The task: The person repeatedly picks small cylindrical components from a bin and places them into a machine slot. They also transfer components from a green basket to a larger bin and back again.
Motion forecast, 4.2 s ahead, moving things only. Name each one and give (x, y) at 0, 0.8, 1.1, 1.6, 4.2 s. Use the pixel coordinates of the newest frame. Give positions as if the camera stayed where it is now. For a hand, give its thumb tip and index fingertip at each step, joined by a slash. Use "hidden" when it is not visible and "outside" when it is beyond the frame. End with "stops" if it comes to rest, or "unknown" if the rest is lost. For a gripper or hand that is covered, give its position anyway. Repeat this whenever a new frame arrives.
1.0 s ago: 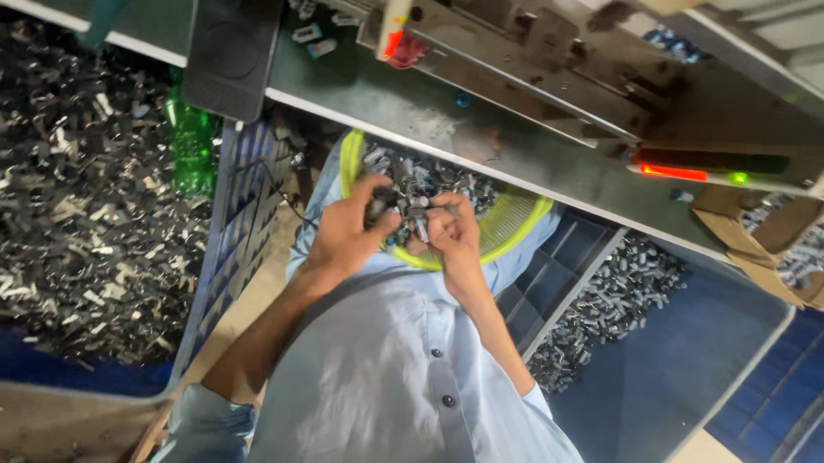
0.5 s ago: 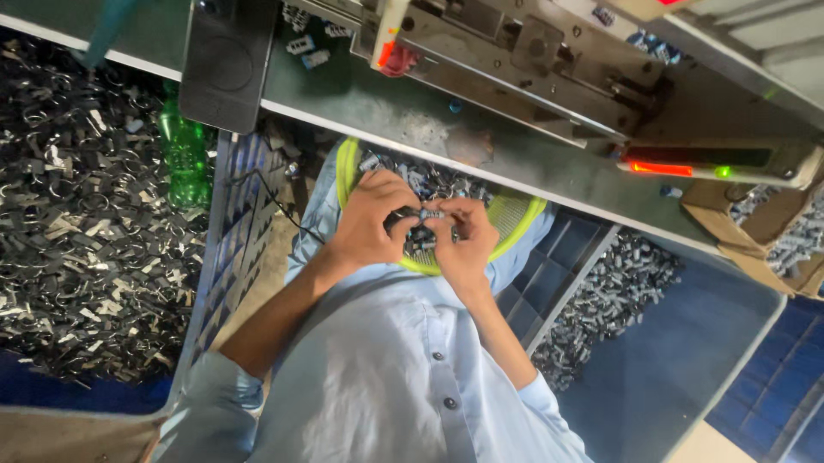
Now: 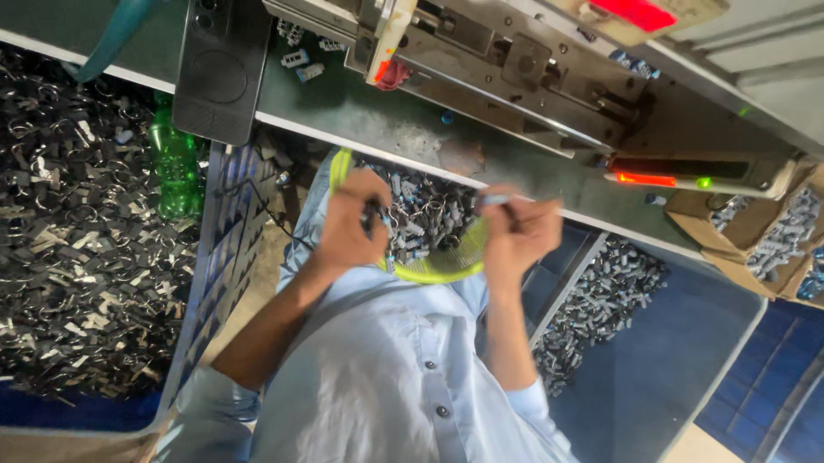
left hand: (377, 217)/(383, 207) (360, 205)/(369, 191) (365, 207)/(382, 193) (398, 219)/(392, 195) unknown
right hand: (490, 203)/(517, 205) (519, 162)/(509, 169) (438, 218)/(437, 212) (408, 224)/(411, 199) (480, 230)/(480, 215)

